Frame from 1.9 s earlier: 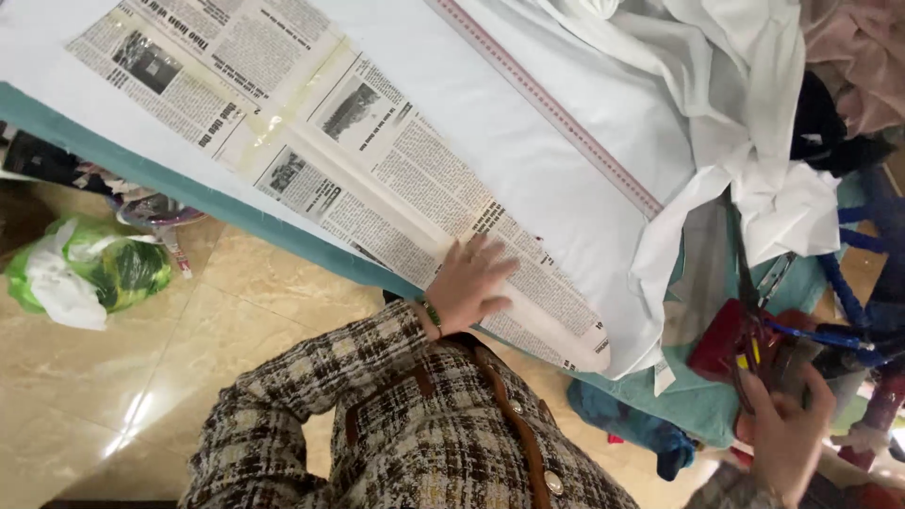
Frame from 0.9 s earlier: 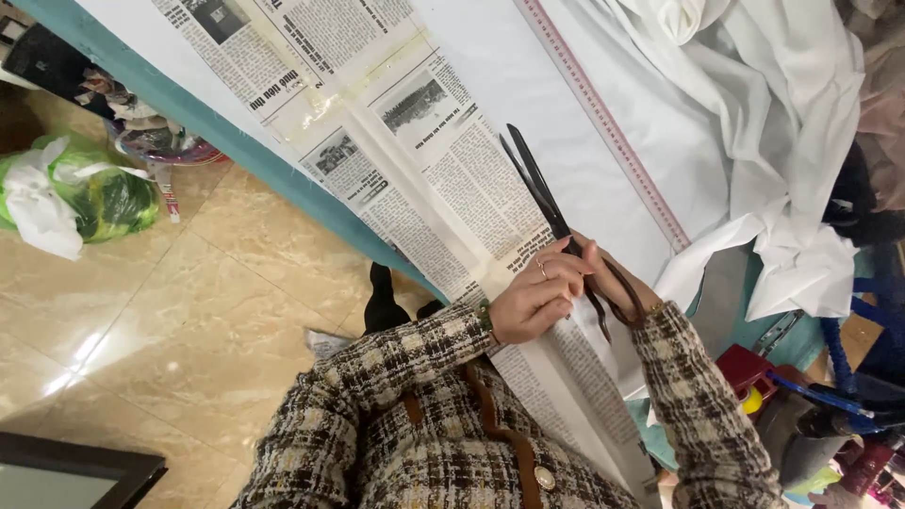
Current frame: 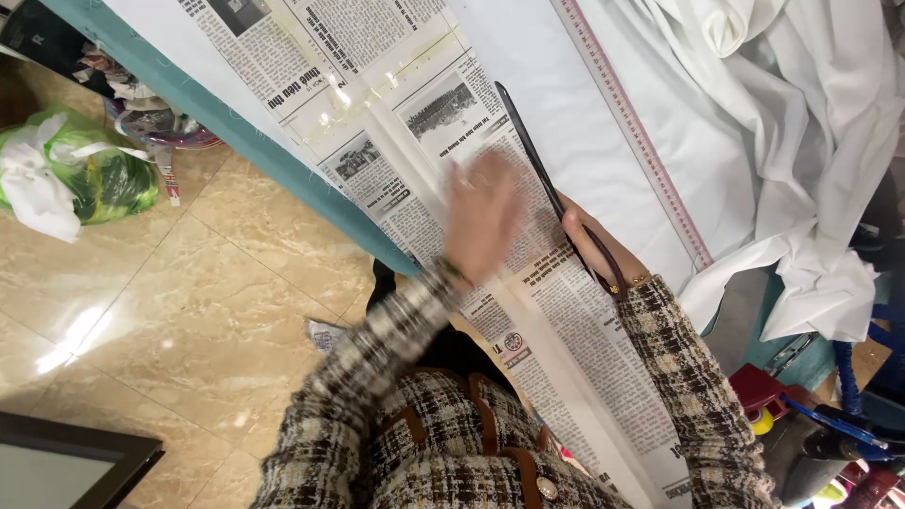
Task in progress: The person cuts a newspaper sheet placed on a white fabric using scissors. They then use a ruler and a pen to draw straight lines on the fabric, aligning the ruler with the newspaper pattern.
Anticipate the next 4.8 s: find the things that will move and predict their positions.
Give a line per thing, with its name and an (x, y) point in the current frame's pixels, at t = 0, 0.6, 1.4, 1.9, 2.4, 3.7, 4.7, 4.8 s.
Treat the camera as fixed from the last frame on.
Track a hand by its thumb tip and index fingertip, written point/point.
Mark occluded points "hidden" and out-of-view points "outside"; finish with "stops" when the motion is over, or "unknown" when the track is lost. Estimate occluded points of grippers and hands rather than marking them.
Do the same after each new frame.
large black tailor's scissors: (557, 202) (549, 199) (552, 199) (538, 172) (533, 164) (491, 93) (462, 46) (457, 41)
taped newspaper pattern piece: (452, 212) (455, 223) (456, 224) (447, 213) (451, 211) (436, 188) (424, 165) (422, 163)
left hand: (529, 196)/(523, 177) (488, 143)/(488, 109) (480, 138)/(473, 106) (470, 130)/(459, 95) (471, 131)/(458, 96) (468, 134)/(452, 92) stops
right hand: (564, 208)/(545, 177) (545, 210)/(539, 178) (542, 216)/(546, 185) (525, 183)/(527, 152) (517, 172)/(524, 141) (472, 99)/(484, 85) (443, 44)/(463, 43) (437, 39)/(460, 37)

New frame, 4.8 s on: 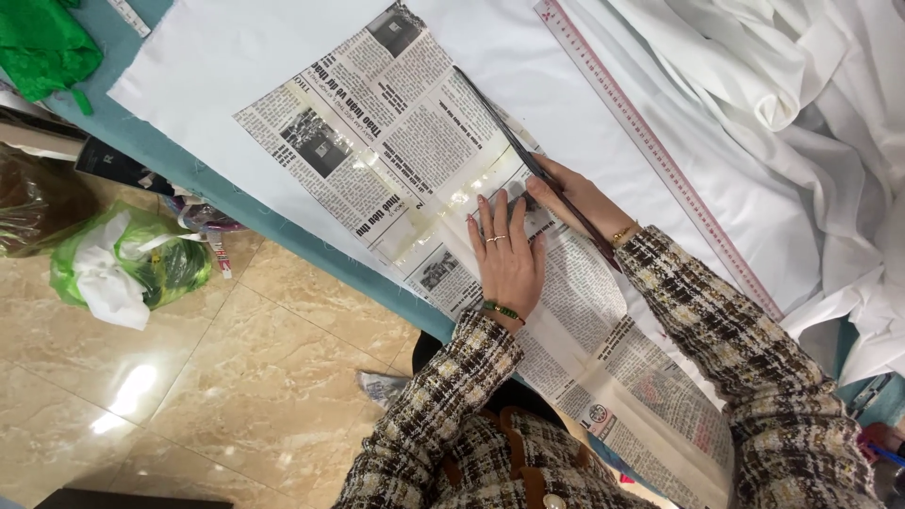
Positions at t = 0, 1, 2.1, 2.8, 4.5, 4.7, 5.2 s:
large black tailor's scissors: (532, 164) (500, 124) (476, 92) (469, 83) hidden (540, 136) (676, 432)
taped newspaper pattern piece: (502, 269) (506, 260) (497, 253) (498, 255) (512, 154) (547, 181) (558, 233)
left hand: (542, 231)/(523, 199) (542, 232)/(522, 197) (541, 232)/(522, 196) (542, 232)/(522, 197) (464, 316)/(460, 303) (528, 356)/(527, 351) (598, 390)/(595, 399)
right hand: (520, 174)/(527, 152) (485, 131)/(494, 113) (450, 94)/(461, 84) (444, 90)/(459, 74) outside (546, 185)/(573, 152) (694, 473)/(651, 435)

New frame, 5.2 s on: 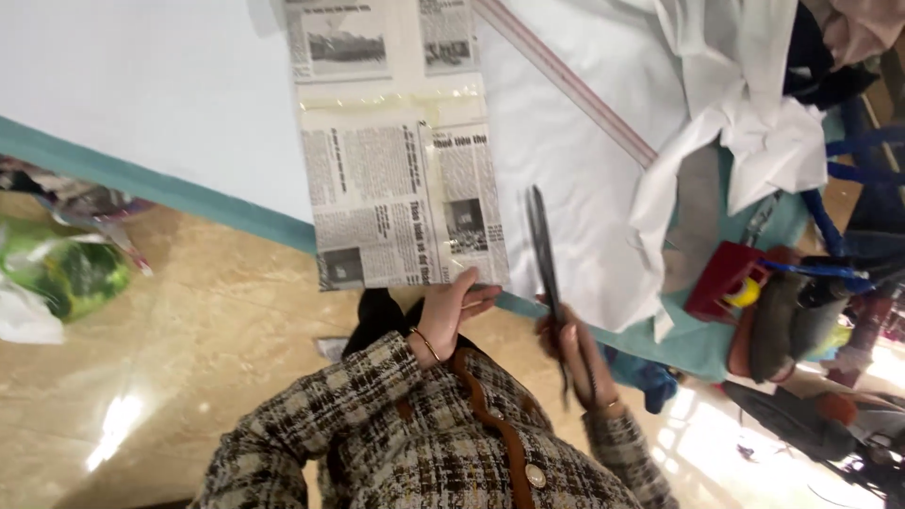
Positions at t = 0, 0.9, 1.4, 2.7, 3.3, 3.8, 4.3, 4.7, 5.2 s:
large black tailor's scissors: (552, 290) (529, 325) (530, 335) (530, 343) (529, 345) (526, 331) (526, 329) (523, 336) (506, 321)
taped newspaper pattern piece: (396, 113) (415, 172) (417, 176) (422, 180) (418, 181) (418, 181) (421, 185) (419, 191) (403, 192)
left hand: (475, 270)/(481, 283) (511, 345)/(502, 347) (485, 291)/(507, 276) (492, 298)/(512, 278) (490, 296)/(510, 277) (488, 302)/(511, 282) (489, 310)/(512, 289) (487, 330)/(504, 303) (470, 340)/(490, 311)
right hand: (568, 322)/(534, 302) (541, 345)/(514, 326) (543, 357)/(519, 327) (535, 372)/(518, 342) (528, 368)/(521, 340) (525, 348)/(511, 325) (522, 342)/(506, 334) (527, 362)/(505, 346) (510, 342)/(485, 323)

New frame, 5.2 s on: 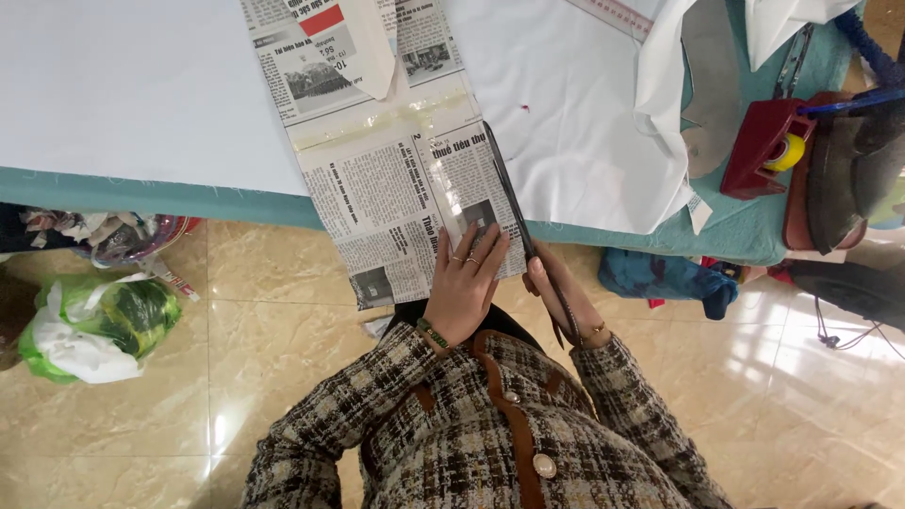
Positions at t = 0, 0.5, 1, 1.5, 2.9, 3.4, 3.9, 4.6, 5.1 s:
large black tailor's scissors: (526, 238) (525, 235) (527, 234) (519, 221) (507, 172) (500, 157) (489, 138) (477, 113) (470, 103)
taped newspaper pattern piece: (389, 134) (393, 135) (395, 138) (397, 143) (406, 152) (402, 152) stops
left hand: (497, 272)/(510, 236) (497, 272)/(515, 238) (497, 275)/(518, 243) (499, 289)/(519, 259) (506, 319)/(528, 291) (506, 323)/(529, 297) stops
right hand: (534, 256)/(506, 247) (533, 251)/(505, 236) (533, 252)/(512, 239) (522, 238)/(505, 228) (511, 190)/(503, 192) (502, 175)/(499, 179) (492, 158)/(492, 164) (488, 131)/(481, 146) (483, 120)/(479, 134)

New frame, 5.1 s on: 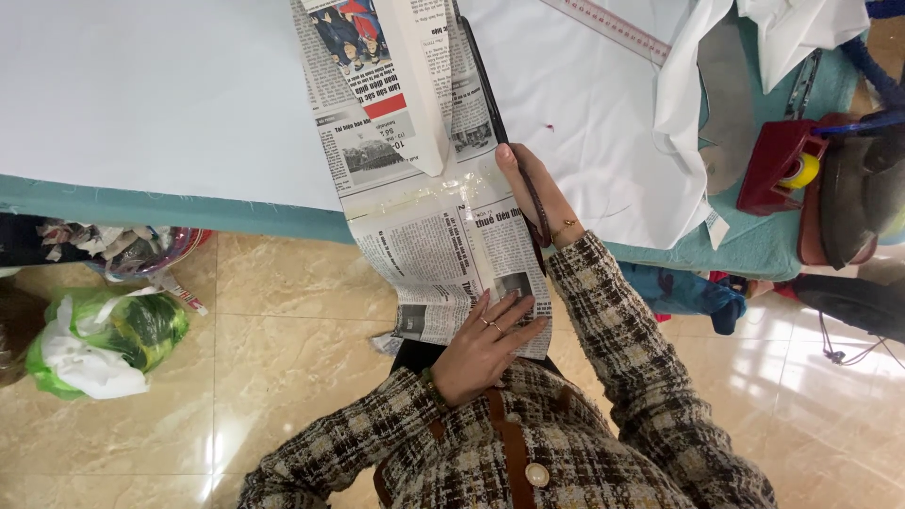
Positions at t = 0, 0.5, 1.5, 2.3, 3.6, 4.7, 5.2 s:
large black tailor's scissors: (501, 133) (498, 126) (665, 39) outside (827, 55) stops
taped newspaper pattern piece: (420, 177) (419, 177) (406, 151) (377, 179) (173, 217) hidden (196, 142)
thin newspaper offcut strip: hidden hidden outside outside outside outside (366, 24)
left hand: (519, 344)/(547, 322) (519, 345)/(546, 322) (456, 312)/(459, 303) (340, 392)/(345, 366) (11, 306)/outside unknown
right hand: (503, 144)/(496, 157) (498, 136)/(490, 150) (658, 38)/(640, 69) outside (419, 64)/(424, 70) (702, 193)/(719, 179) (426, 78)/(433, 61)

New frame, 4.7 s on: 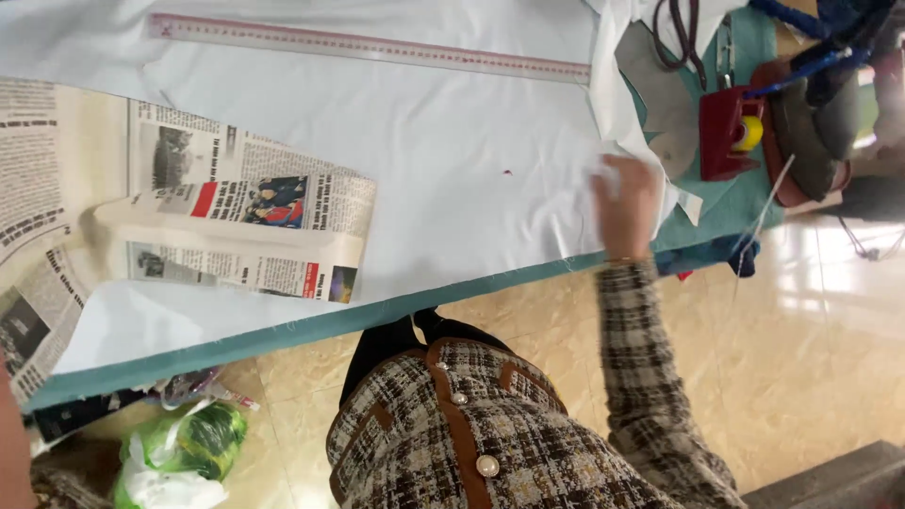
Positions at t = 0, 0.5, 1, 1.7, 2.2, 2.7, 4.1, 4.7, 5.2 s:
taped newspaper pattern piece: hidden (132, 280) (126, 262) (212, 230) (219, 227) (248, 231) (227, 242) (218, 243) (215, 250)
thin newspaper offcut strip: (163, 93) (233, 142) (367, 142) (555, 141) (555, 141) (555, 141) (555, 141) (555, 141) (595, 125)
right hand: (594, 175)/(603, 158) (303, 161)/(304, 144) (490, 156)/(520, 109) (461, 214)/(472, 229) (509, 215)/(508, 239) (524, 212)/(527, 235) (516, 237)/(519, 252) (427, 223)/(459, 187) (573, 162)/(591, 157)

